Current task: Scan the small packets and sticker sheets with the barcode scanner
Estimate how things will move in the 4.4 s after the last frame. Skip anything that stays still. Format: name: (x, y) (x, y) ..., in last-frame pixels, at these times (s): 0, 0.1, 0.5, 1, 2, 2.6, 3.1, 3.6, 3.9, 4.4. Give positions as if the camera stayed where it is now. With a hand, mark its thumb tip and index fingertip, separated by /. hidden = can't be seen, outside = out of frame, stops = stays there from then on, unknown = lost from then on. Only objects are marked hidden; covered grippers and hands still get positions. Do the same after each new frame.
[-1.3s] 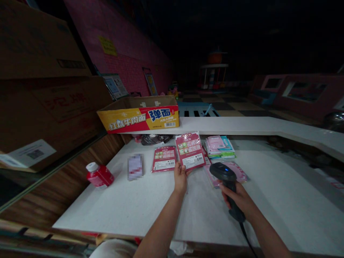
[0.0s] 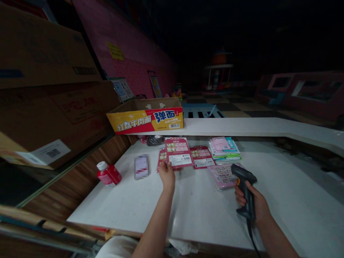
black barcode scanner: (246, 189) (246, 189) (247, 189) (248, 189) (248, 187) (248, 186) (238, 187) (236, 187) (241, 187) (248, 189)
red packet with white label: (178, 153) (174, 152) (172, 159) stops
red packet with white label: (202, 157) (202, 157) (202, 157) (202, 157) (207, 152) (198, 149) (197, 150) (196, 151) (197, 151) (193, 154)
left hand: (171, 161)/(171, 159) (166, 162)/(167, 159) (166, 167)/(166, 160) (177, 171)/(180, 165) (200, 158)/(199, 158) (190, 160)/(187, 157) (190, 162)/(187, 159) (190, 162)/(187, 159) (191, 161)/(187, 159) (185, 162)/(184, 159)
right hand: (244, 182)/(237, 185) (244, 182)/(237, 185) (244, 182)/(239, 184) (245, 182)/(240, 184) (246, 179)/(241, 182) (246, 179)/(241, 183) (232, 179)/(230, 183) (226, 182)/(229, 188) (236, 180)/(233, 183) (246, 181)/(241, 184)

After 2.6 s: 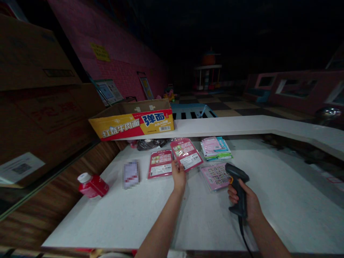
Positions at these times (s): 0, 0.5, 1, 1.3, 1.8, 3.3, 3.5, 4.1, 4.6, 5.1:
black barcode scanner: (239, 187) (230, 189) (227, 190) (232, 189) (240, 189) (241, 188) (243, 188) (255, 189) stops
red packet with white label: (187, 154) (186, 155) (186, 155) (187, 155) (184, 158) (161, 163) stops
pink sticker sheet: (216, 175) (216, 175) (216, 175) (216, 175) (216, 175) (216, 175) (216, 175) (225, 174) (222, 176) (192, 160)
left hand: (182, 163)/(179, 161) (182, 166)/(179, 163) (182, 166)/(179, 163) (182, 165)/(179, 163) (176, 166)/(176, 163) (172, 176)/(174, 169) (184, 177)/(187, 173) (220, 183)/(210, 166) (220, 183)/(210, 172) (192, 163)/(184, 164)
right hand: (237, 180)/(232, 184) (223, 181)/(222, 185) (217, 186)/(221, 191) (227, 182)/(225, 185) (237, 182)/(233, 185) (239, 182)/(235, 184) (241, 181)/(237, 183) (256, 182)/(251, 184) (257, 182)/(252, 183) (256, 183)/(249, 182)

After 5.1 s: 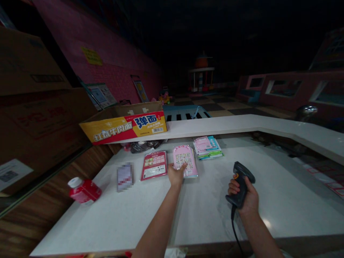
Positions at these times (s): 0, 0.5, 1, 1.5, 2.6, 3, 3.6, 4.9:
black barcode scanner: (241, 184) (241, 184) (240, 184) (234, 184) (214, 192) (223, 185) (226, 185) (226, 183)
pink sticker sheet: (184, 161) (190, 161) (190, 161) (182, 158) (177, 156) (178, 157) (155, 164) (155, 166)
left hand: (185, 164)/(177, 165) (189, 163)/(185, 162) (196, 171)/(178, 161) (179, 166)/(178, 167) (175, 168)/(175, 166) (175, 169)/(175, 166) (147, 171)/(145, 168) (189, 172)/(181, 167)
right hand: (243, 178)/(237, 178) (242, 177)/(237, 177) (242, 177)/(236, 177) (232, 177)/(227, 178) (204, 191)/(208, 195) (219, 178)/(215, 181) (222, 179)/(219, 180) (223, 176)/(219, 178)

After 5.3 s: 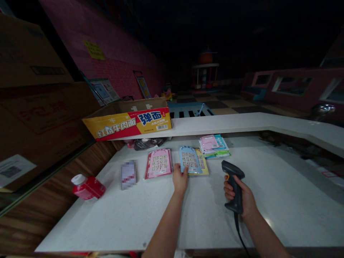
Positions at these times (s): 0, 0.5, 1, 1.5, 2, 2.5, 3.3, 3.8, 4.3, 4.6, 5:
black barcode scanner: (234, 185) (230, 187) (219, 194) (227, 187) (235, 186) stops
blue sticker sheet: (190, 160) (184, 154) (182, 153) (182, 153) (183, 153) (160, 162) stops
yellow sticker sheet: (203, 163) (203, 163) (203, 163) (203, 163) (203, 163) (203, 163) (203, 163) (203, 163) (196, 162) stops
left hand: (186, 166)/(183, 166) (183, 165)/(180, 165) (182, 165)/(179, 164) (181, 165)/(179, 165) (180, 165)/(179, 165) (155, 170)/(149, 168) (167, 176)/(169, 170) (195, 170)/(187, 164) (187, 170)/(186, 169) (185, 168)/(185, 170) (188, 168)/(186, 170)
right hand: (232, 176)/(227, 178) (225, 179)/(221, 182) (208, 192)/(212, 196) (219, 181)/(218, 183) (231, 177)/(227, 180) (230, 177)/(227, 180) (232, 177)/(228, 179) stops

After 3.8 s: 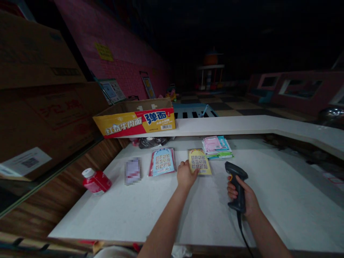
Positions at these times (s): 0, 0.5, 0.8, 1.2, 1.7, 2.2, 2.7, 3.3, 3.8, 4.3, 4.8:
black barcode scanner: (238, 185) (236, 184) (237, 184) (238, 184) (238, 184) (239, 185) (238, 184) (228, 187) (224, 191) (231, 186) (236, 186)
yellow sticker sheet: (199, 162) (199, 161) (198, 161) (199, 161) (198, 161) (197, 163) (197, 163) (186, 154) (186, 154) (187, 154) (180, 153)
left hand: (197, 170)/(190, 163) (189, 169)/(188, 168) (188, 167)/(187, 169) (190, 167)/(188, 169) (192, 165)/(188, 168) (187, 163)/(186, 164) (193, 170)/(190, 169) (185, 167)/(181, 168) (184, 168)/(181, 168) (185, 167)/(182, 168) (175, 166)/(173, 165)
right hand: (234, 177)/(230, 179) (233, 176)/(230, 178) (234, 176)/(231, 178) (235, 176)/(231, 178) (234, 176)/(232, 177) (235, 176)/(232, 178) (235, 176)/(232, 177) (220, 182)/(218, 182) (214, 190)/(218, 193) (224, 178)/(222, 181) (232, 177)/(227, 180)

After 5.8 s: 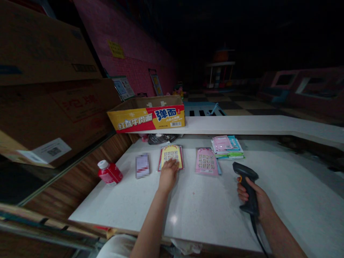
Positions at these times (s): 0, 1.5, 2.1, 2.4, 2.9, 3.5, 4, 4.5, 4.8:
black barcode scanner: (248, 186) (249, 185) (245, 185) (237, 188) (239, 192) (236, 178) (241, 179) stops
pink sticker sheet: (206, 161) (208, 158) (200, 151) (199, 151) (198, 152) (199, 151) (195, 147) (171, 157) (171, 157)
left hand: (177, 168)/(181, 164) (202, 161)/(199, 164) (196, 162)/(193, 164) (195, 162)/(192, 164) (195, 162)/(192, 165) (196, 162)/(193, 165) (190, 159)/(189, 162) (159, 164)/(157, 163) (177, 170)/(180, 164)
right hand: (244, 178)/(239, 180) (245, 175)/(241, 178) (241, 176)/(235, 178) (228, 183)/(229, 186) (229, 187)/(231, 190) (229, 172)/(228, 172) (238, 172)/(231, 172) stops

